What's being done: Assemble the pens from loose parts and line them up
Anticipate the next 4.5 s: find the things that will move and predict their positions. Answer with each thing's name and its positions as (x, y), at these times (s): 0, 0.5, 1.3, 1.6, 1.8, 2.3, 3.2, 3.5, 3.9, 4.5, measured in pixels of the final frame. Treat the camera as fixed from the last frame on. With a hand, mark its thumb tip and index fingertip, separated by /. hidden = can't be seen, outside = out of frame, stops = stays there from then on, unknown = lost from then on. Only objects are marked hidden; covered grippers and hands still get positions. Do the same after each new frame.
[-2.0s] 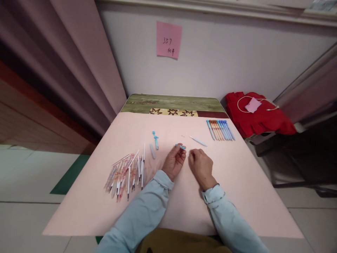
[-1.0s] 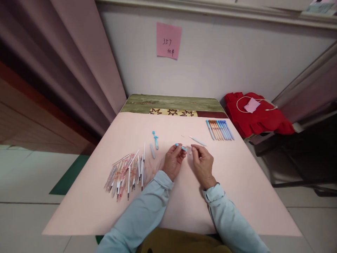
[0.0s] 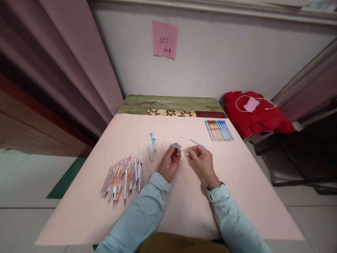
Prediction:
pale blue lower pen barrel with refill: (197, 143) (197, 143) (197, 143) (197, 143) (197, 143) (197, 143) (197, 143) (197, 143) (195, 143) (186, 153)
left hand: (174, 146)/(176, 145) (181, 150)/(181, 147) (175, 147)/(176, 146) (174, 146)/(175, 145) (175, 147)/(176, 145) (175, 147)/(177, 145) (180, 149)/(181, 148) (173, 147)/(174, 145) (173, 147)/(174, 145) (169, 144)/(171, 144)
right hand: (189, 150)/(190, 153) (189, 152)/(187, 151) (193, 146)/(192, 146) (191, 146)/(191, 147) (193, 146)/(191, 147) (188, 152)/(187, 150) (187, 152)/(186, 149) (201, 144)/(201, 143) (199, 144)/(199, 145) (190, 154)/(188, 153)

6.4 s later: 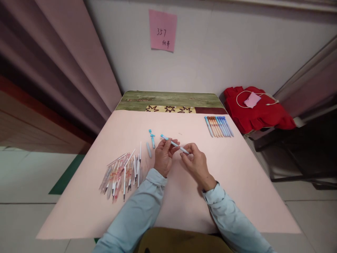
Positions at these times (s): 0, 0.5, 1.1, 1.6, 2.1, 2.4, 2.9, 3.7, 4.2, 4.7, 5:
blue upper pen barrel: (166, 139) (168, 140) (168, 140) (169, 139) (169, 137) (172, 138) (175, 141) (187, 134) (185, 136) (184, 136) (174, 136)
pale blue lower pen barrel with refill: (182, 149) (180, 149) (181, 149) (180, 147) (180, 152) (180, 149) (181, 152) (191, 148) (189, 148) (189, 148) (188, 144)
small blue pen cap: (152, 136) (152, 136) (152, 136) (152, 136) (152, 136) (152, 136) (152, 136) (152, 136) (152, 136) (145, 128) (163, 134)
left hand: (172, 140)/(172, 141) (173, 140)/(173, 142) (173, 140)/(174, 142) (175, 142)/(177, 143) (174, 141)/(178, 143) (177, 142)/(180, 144) (180, 145)/(181, 148) (163, 134)/(161, 132) (151, 136)/(156, 136) (147, 129)/(147, 127) (164, 134)/(160, 133)
right hand: (182, 153)/(184, 148) (183, 149)/(182, 155) (182, 150)/(182, 153) (182, 151)/(182, 152) (182, 147)/(177, 157) (179, 152)/(180, 152) (180, 154)/(178, 155) (190, 147)/(188, 148) (189, 149)/(187, 149) (188, 149)/(187, 148) (188, 146)/(185, 144)

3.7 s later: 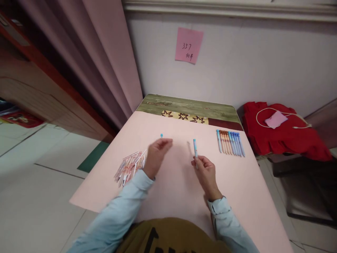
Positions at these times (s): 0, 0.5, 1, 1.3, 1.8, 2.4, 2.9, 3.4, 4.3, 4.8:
blue upper pen barrel: (195, 146) (193, 147) (192, 148) (182, 148) (183, 149) (182, 151) (191, 146) (215, 133) (216, 134) (217, 136)
pale blue lower pen barrel with refill: (196, 160) (195, 159) (195, 159) (193, 157) (195, 159) (191, 162) (195, 159) (216, 141) (216, 140) (218, 146)
small blue pen cap: (163, 140) (163, 140) (158, 133) (172, 144) (176, 144) (177, 146) (190, 140) (215, 127) (216, 129) (216, 131)
left hand: (172, 144)/(171, 141) (162, 140)/(166, 140) (160, 135)/(160, 133) (173, 144)/(170, 142) (177, 145)/(176, 141) (179, 146)/(179, 144) (185, 152)/(181, 143) (190, 181)/(193, 179) (189, 181)/(192, 182) (190, 182)/(193, 183)
right hand: (196, 159)/(194, 159) (194, 160)/(193, 159) (194, 160)/(193, 158) (193, 159)/(191, 155) (196, 160)/(193, 158) (191, 164)/(189, 161) (194, 160)/(196, 160) (215, 142)/(216, 144) (216, 141)/(220, 143) (191, 151)/(191, 157)

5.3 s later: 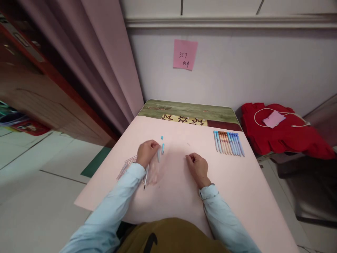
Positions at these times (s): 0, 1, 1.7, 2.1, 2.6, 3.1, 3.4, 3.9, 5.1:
blue upper pen barrel: (163, 149) (178, 151) (191, 151) (187, 152) (188, 152) (184, 153) (181, 153) (171, 150) (176, 154)
pale blue lower pen barrel: (158, 157) hidden (159, 149) (165, 147) (173, 155) (178, 154) (176, 154) (169, 153) (173, 154)
left hand: (161, 148)/(160, 149) (178, 147)/(176, 151) (163, 152)/(159, 152) (167, 151)/(165, 148) (174, 154)/(174, 151) (186, 155)/(184, 158) (183, 155)/(182, 157) (174, 147)/(173, 150) (178, 151)/(176, 156)
right hand: (189, 156)/(189, 160) (184, 158)/(185, 154) (191, 154)/(190, 154) (189, 156)/(188, 156) (190, 156)/(188, 156) (187, 156)/(187, 157) (190, 156)/(189, 157) (186, 176)/(184, 175) (182, 157)/(180, 158)

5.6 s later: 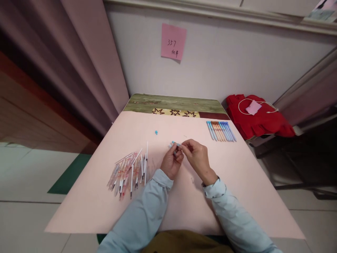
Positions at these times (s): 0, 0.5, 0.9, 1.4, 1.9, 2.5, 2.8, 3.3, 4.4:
blue upper pen barrel: (176, 144) (174, 143) (176, 144) (175, 131) (173, 130) (174, 130) (174, 130) (174, 130) (169, 130)
pale blue lower pen barrel: (171, 147) (169, 145) (170, 146) (170, 134) (170, 132) (170, 132) (170, 132) (169, 132) (181, 132)
small metal spring: (193, 181) (189, 181) (191, 171) (191, 122) (180, 126) (178, 128) hidden hidden hidden
left hand: (177, 142)/(176, 147) (173, 142)/(174, 145) (174, 142)/(176, 144) (174, 131)/(175, 132) (173, 129)/(173, 131) (175, 129)/(175, 132) (175, 129)/(175, 132) (173, 130)/(173, 132) (167, 130)/(169, 128)
right hand: (183, 144)/(183, 146) (191, 177)/(196, 181) (195, 170)/(197, 175) (191, 122)/(192, 123) (181, 127)/(181, 126) (180, 130)/(180, 129) (180, 130)/(179, 129) (179, 128)/(181, 129) (188, 133)/(187, 134)

